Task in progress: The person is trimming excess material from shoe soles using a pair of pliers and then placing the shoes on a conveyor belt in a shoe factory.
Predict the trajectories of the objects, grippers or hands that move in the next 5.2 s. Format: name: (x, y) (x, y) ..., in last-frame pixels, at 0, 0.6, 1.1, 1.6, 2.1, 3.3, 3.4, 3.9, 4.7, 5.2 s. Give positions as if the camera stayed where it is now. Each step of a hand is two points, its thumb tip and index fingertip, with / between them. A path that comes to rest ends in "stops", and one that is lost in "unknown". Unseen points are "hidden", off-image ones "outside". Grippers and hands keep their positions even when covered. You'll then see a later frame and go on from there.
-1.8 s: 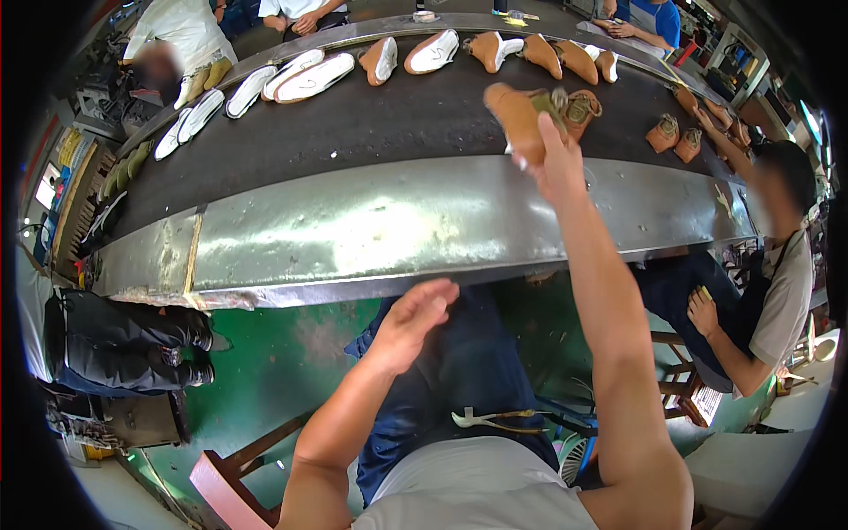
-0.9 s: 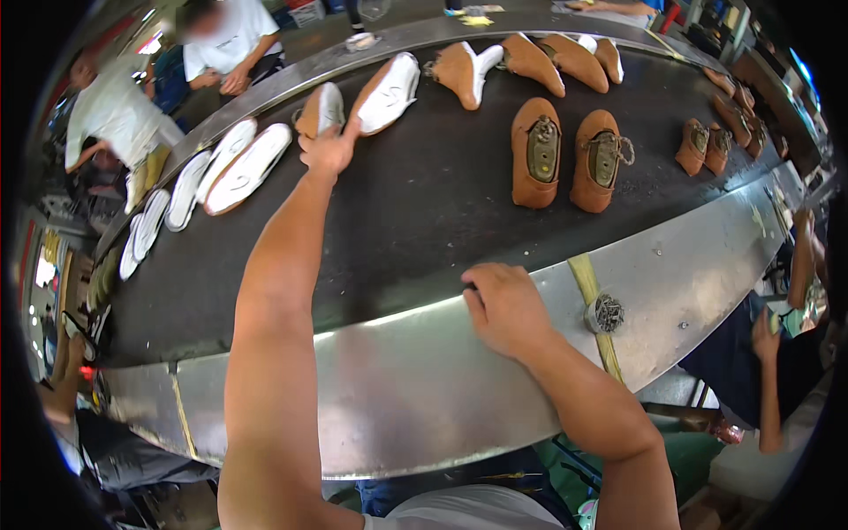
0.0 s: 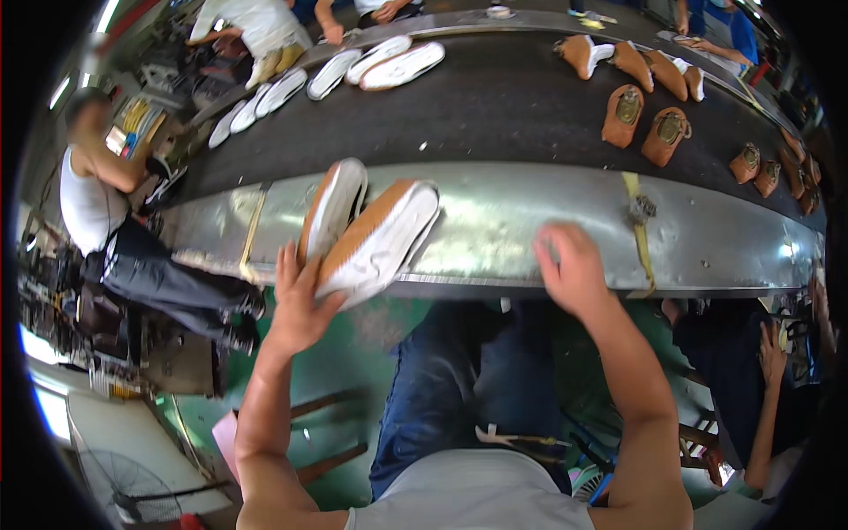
tan lace-up shoe: (380, 242) (403, 318) (448, 422) (443, 409) (447, 401) (487, 405) (490, 406) (481, 393) (480, 388) (475, 396)
tan lace-up shoe: (333, 212) (327, 240) stops
metal lasting pliers: (514, 439) (542, 421) (524, 378) (517, 355) (529, 360) (544, 400) (532, 399) (529, 401) (558, 327) (544, 364)
left hand: (340, 285)/(317, 252) (440, 243)/(422, 204) (460, 368)/(456, 331) (455, 360)/(460, 329) (462, 350)/(463, 325) (478, 425)/(472, 373) (482, 428)/(473, 375) (461, 376)/(468, 367) (491, 392)/(502, 362) (478, 411)/(464, 376)
right hand: (539, 253)/(545, 243) (534, 462)/(543, 440) (501, 427)/(495, 420) (497, 394)/(503, 387) (503, 407)/(512, 405) (539, 437)/(543, 419) (531, 435)/(532, 414) (520, 437)/(522, 418) (529, 378)/(537, 367) (514, 405)/(529, 402)

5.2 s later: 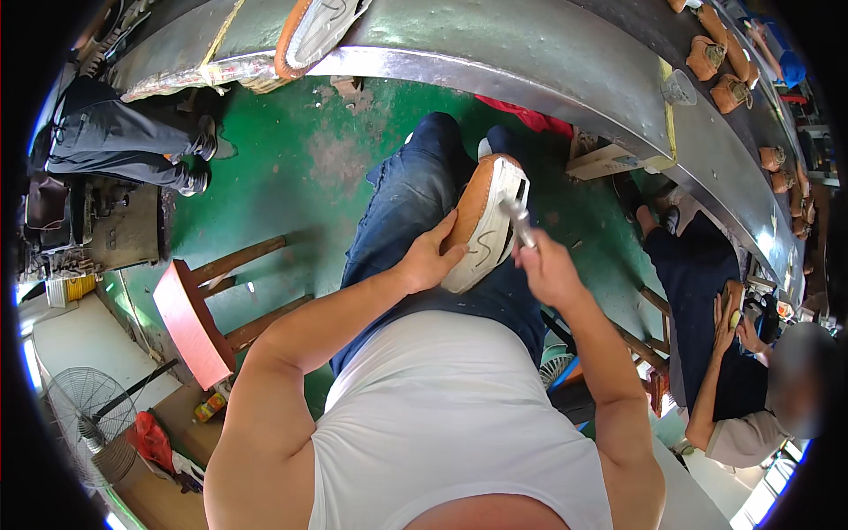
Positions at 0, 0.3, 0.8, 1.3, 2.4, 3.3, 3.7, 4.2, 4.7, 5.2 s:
tan lace-up shoe: (482, 223) (491, 211) (490, 234) (496, 234) (485, 221) (482, 232) stops
metal lasting pliers: (521, 225) (542, 255) (539, 253) (520, 238) (503, 235) (524, 192) (511, 263) (490, 259) (496, 275) (484, 284)
left hand: (464, 252)/(450, 210) (451, 252)/(467, 189) (498, 221)/(500, 180) (478, 226)/(473, 225) (487, 195)/(486, 188) (498, 212)/(491, 198) (494, 208)/(494, 201) (490, 212)/(490, 203) (492, 237)/(487, 199) (485, 230)/(478, 201)
right hand: (511, 249)/(523, 251) (523, 280)/(527, 269) (534, 285)/(536, 266) (530, 269)/(533, 268) (495, 254)/(492, 262) (529, 218)/(536, 237) (526, 290)/(528, 278) (506, 280)/(509, 269) (519, 302)/(525, 274) (505, 307)/(511, 296)

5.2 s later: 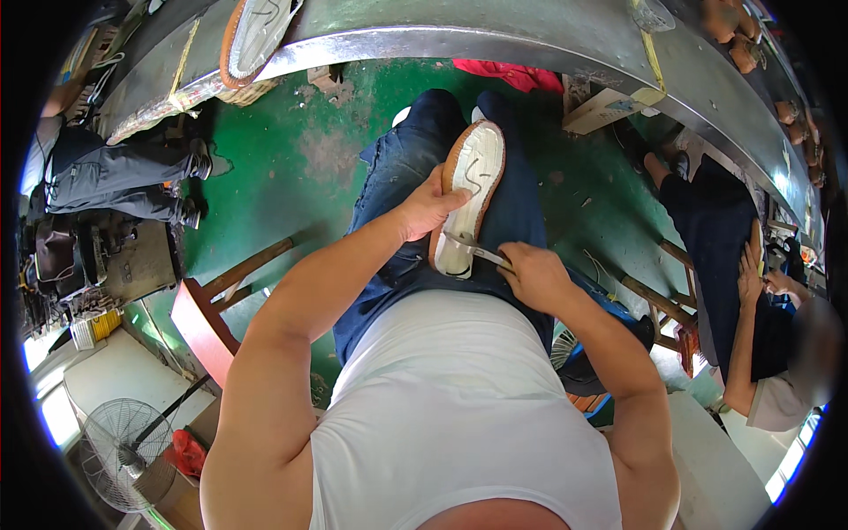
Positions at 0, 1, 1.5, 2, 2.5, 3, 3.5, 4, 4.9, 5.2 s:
tan lace-up shoe: (466, 199) (439, 120) outside outside stops
tan lace-up shoe: (257, 32) (257, 32) (257, 32) (266, 20) (429, 198) (432, 202) (431, 196) (439, 192) (482, 194) (478, 196)
metal lasting pliers: (481, 253) (527, 231) (526, 219) (525, 212) (528, 206) (472, 190) (470, 183) (486, 160) (509, 229) (485, 219)
left hand: (473, 195)/(464, 167) (380, 186)/(405, 120) outside outside (424, 155)/(415, 118) (423, 154)/(425, 123) (419, 148)/(421, 120) (418, 181)/(410, 150) (463, 244)/(458, 184) (452, 206)/(463, 184)
right hand: (506, 274)/(511, 262) (530, 247)/(520, 256) (537, 229)/(519, 246) (536, 218)/(519, 237) (523, 244)/(517, 232) (474, 222)/(470, 220) (491, 210)/(496, 200) (467, 200)/(489, 192) (523, 257)/(523, 231) (518, 250)/(524, 235)

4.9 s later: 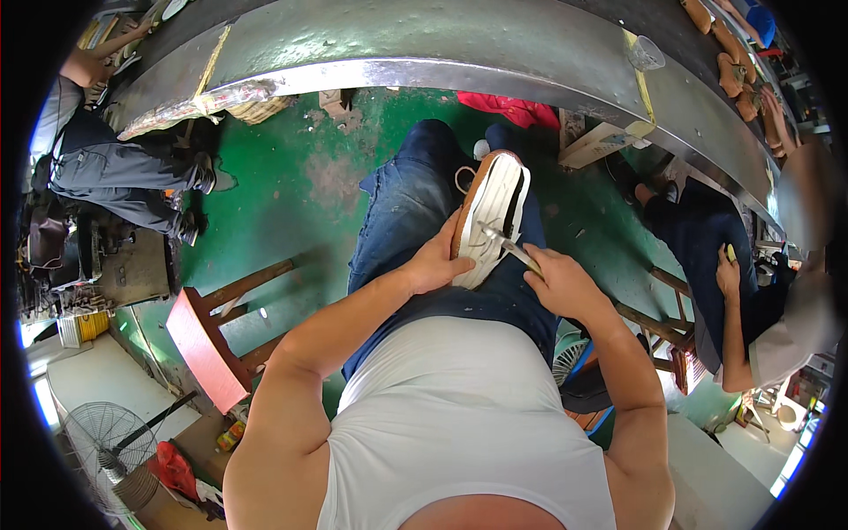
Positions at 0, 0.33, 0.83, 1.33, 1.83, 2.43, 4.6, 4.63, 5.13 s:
tan lace-up shoe: (489, 220) (485, 221) (484, 207) (479, 208) (483, 211) (501, 162) (481, 227) stops
metal lasting pliers: (515, 250) (494, 241) (500, 213) (525, 188) (506, 196) (550, 231) (523, 199) (529, 207) (504, 244)
left hand: (473, 265)/(468, 209) (464, 229)/(472, 210) (451, 196)/(455, 192) (476, 213)/(481, 177) (464, 231)/(451, 206) (532, 121)/(521, 97) (503, 206)/(491, 198) (504, 205)/(493, 198) (508, 206)/(498, 201)
right hand: (528, 276)/(528, 253) (524, 269)/(529, 256) (517, 242)/(524, 218) (523, 214)/(528, 217) (506, 221)/(513, 222) (535, 254)/(534, 245) (529, 215)/(538, 229) (534, 222)/(542, 235) (532, 263)/(537, 245)

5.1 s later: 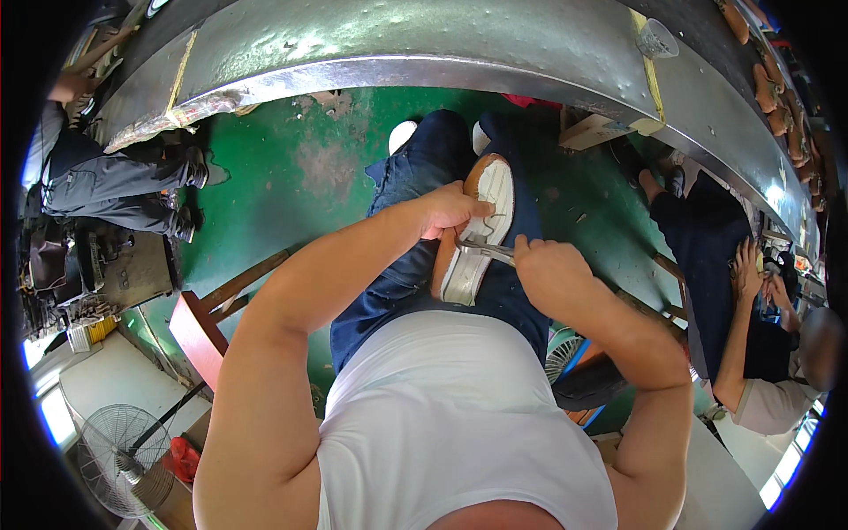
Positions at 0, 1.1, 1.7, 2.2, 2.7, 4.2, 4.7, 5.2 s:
tan lace-up shoe: (473, 231) (470, 232) (472, 234) (471, 233) (470, 231) (436, 94) (431, 90) (437, 96)
metal lasting pliers: (492, 250) (493, 286) (488, 307) (489, 227) (487, 192) (502, 275) stops
left hand: (497, 210)/(488, 201) (476, 247)/(460, 193) (460, 277)/(437, 213) (466, 297)/(436, 214) (482, 222)/(463, 199) (376, 91)/(450, 93) (369, 71)/(432, 60) (400, 114)/(451, 84)
right hand: (521, 272)/(528, 251) (520, 305)/(523, 295) (523, 330)/(525, 322) (497, 261)/(514, 268) (507, 196)/(520, 210) (482, 226)/(485, 194) (444, 176)/(446, 122) (453, 209)/(467, 167)

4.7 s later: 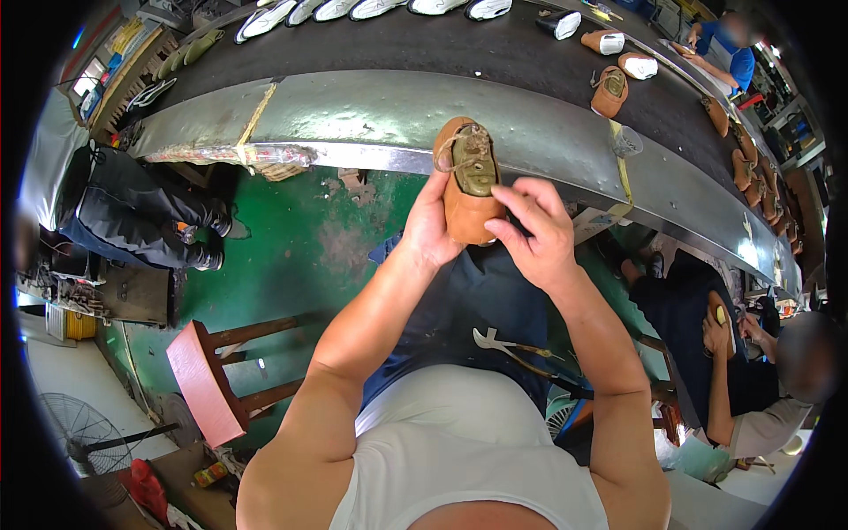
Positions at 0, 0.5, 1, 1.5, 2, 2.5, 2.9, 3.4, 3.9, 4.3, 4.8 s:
tan lace-up shoe: (468, 180) (471, 185) (564, 96) (604, 87) stops
metal lasting pliers: (510, 347) (510, 347) (510, 347) (510, 347) (510, 347) (510, 347) (510, 347) (484, 335) (517, 276) (522, 274) (538, 248)
dark shoe with white sole: (437, 5) (437, 5) (437, 5) (437, 5) (437, 5) (443, 28) (371, 94) (380, 94) (471, 301) (475, 301) (477, 306)
dark shoe with white sole: (378, 7) (378, 7) (378, 7) (378, 7) (378, 7) (406, 19) (325, 75) (338, 74) (339, 83) stops
left hand: (439, 157)/(479, 156) (458, 188)/(486, 175) (486, 227)/(492, 215) (441, 101)/(448, 96) outside/(381, 6) (414, 29)/(392, 38) (329, 129)/(314, 109) (373, 107)/(349, 91) (461, 317)/(455, 278) (482, 280)/(473, 279) (515, 277)/(514, 253)
right hand: (488, 228)/(495, 191) (488, 254)/(504, 220) (593, 107)/(593, 102) (552, 108)/(555, 100) (551, 115)/(553, 105) (543, 111)/(547, 102) (513, 167)/(521, 157) (496, 359)/(505, 340) (494, 298)/(515, 290) (515, 304)/(527, 285) (537, 274)/(539, 264)

